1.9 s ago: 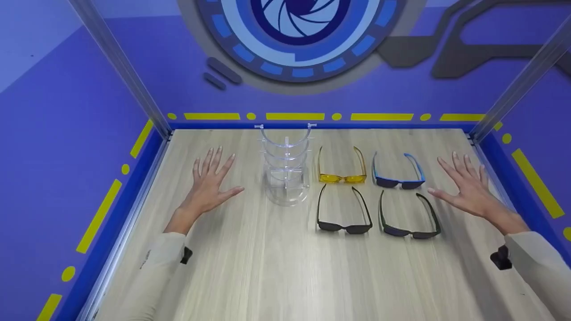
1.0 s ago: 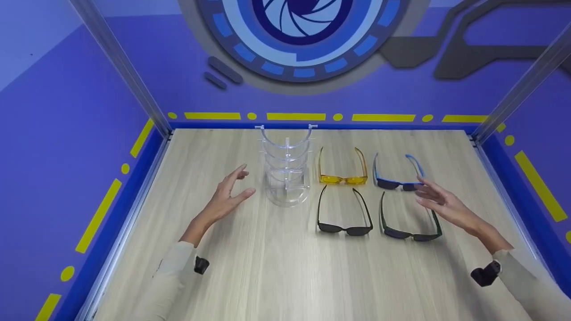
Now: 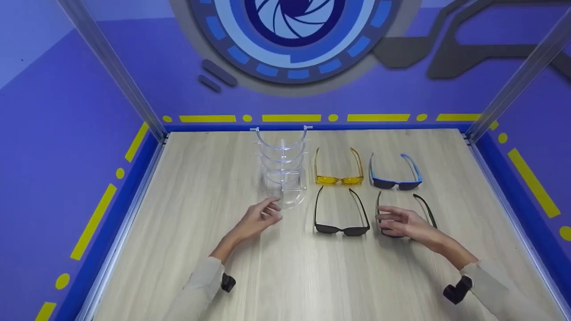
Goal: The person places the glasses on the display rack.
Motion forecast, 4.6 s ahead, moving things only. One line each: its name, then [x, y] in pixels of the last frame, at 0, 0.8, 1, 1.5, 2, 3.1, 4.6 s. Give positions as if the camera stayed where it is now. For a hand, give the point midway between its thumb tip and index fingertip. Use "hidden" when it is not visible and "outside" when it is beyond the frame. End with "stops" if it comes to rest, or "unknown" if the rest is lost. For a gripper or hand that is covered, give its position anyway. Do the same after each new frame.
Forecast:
black sunglasses: [342, 230] [341, 230] [341, 230] [339, 234] [339, 234] [334, 232] [306, 236]
left hand: [284, 211] [317, 217] [320, 218] [317, 217] [316, 218] [310, 214] [281, 222]
right hand: [384, 218] [372, 223] [371, 225] [370, 227] [371, 226] [366, 222] [336, 223]

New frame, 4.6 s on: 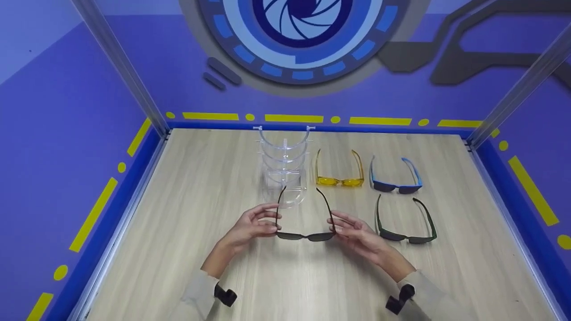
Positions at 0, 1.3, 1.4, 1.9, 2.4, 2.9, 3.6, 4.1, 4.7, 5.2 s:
black sunglasses: [305, 236] [290, 217] [289, 214] [287, 201] [285, 190] [284, 185] stops
left hand: [281, 221] [266, 205] [266, 202] [264, 190] [263, 182] [263, 177] [263, 180] [260, 178] [254, 187] [267, 192]
right hand: [336, 224] [320, 206] [320, 203] [316, 192] [314, 183] [313, 180] [311, 183] [312, 181] [322, 185] [335, 190]

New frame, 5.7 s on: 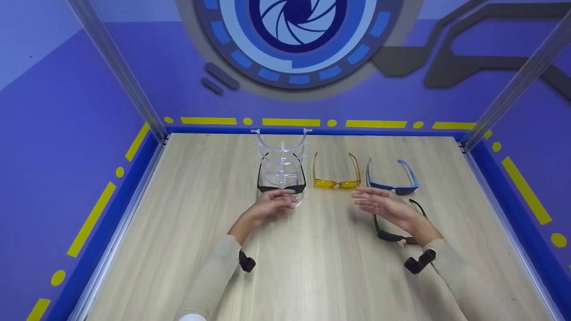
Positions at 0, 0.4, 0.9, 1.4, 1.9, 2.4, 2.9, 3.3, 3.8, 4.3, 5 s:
dark green sunglasses: [404, 238] [404, 238] [404, 238] [404, 238] [404, 238] [404, 238] [405, 239] [402, 236] [389, 235] [371, 232] [340, 237]
left hand: [296, 201] [315, 206] [338, 211] [361, 215] [373, 220] [377, 220] [376, 220] [372, 217] [360, 216] [344, 213] [315, 217]
right hand: [363, 196] [396, 197] [434, 200] [443, 212] [439, 223] [432, 225] [434, 226] [431, 223] [421, 220] [402, 216] [372, 222]

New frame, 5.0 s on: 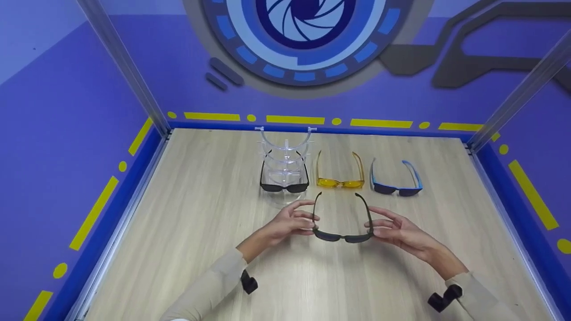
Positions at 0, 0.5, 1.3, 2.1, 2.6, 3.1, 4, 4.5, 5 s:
dark green sunglasses: [343, 237] [331, 234] [318, 223] [299, 216] [294, 209] [286, 198] [286, 178] stops
left hand: [318, 217] [305, 214] [292, 203] [272, 199] [267, 194] [262, 184] [263, 166] stops
right hand: [376, 223] [364, 219] [350, 206] [332, 200] [325, 195] [318, 187] [317, 171] stops

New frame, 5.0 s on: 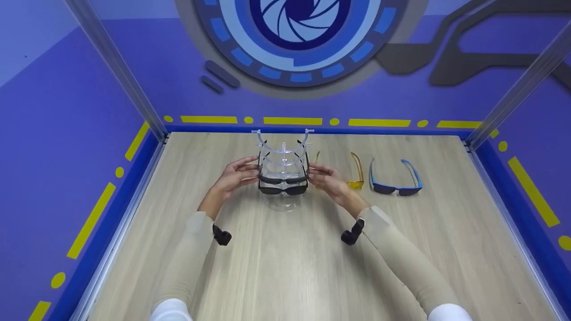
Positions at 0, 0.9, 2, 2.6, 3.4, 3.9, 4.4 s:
left hand: [261, 169] [252, 178] [286, 208] [312, 210] [325, 199] [325, 193] [325, 199]
right hand: [313, 175] [327, 179] [354, 202] [374, 209] [371, 199] [367, 192] [368, 199]

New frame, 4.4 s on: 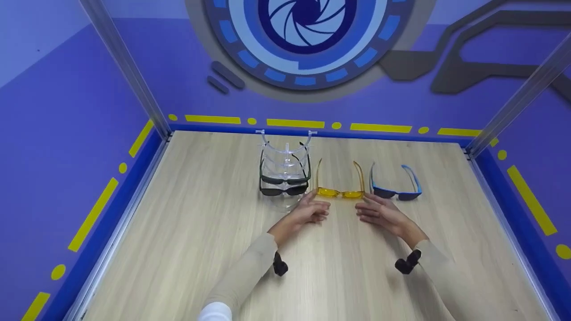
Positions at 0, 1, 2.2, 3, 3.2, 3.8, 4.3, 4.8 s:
yellow glasses: [340, 193] [342, 220] [342, 221] [343, 225] [343, 225] [346, 224] [346, 220] [337, 219]
left hand: [325, 201] [322, 228] [321, 207] [323, 209] [323, 209] [322, 209] [318, 203] [309, 200]
right hand: [368, 202] [375, 231] [376, 214] [373, 215] [374, 215] [377, 214] [380, 211] [372, 210]

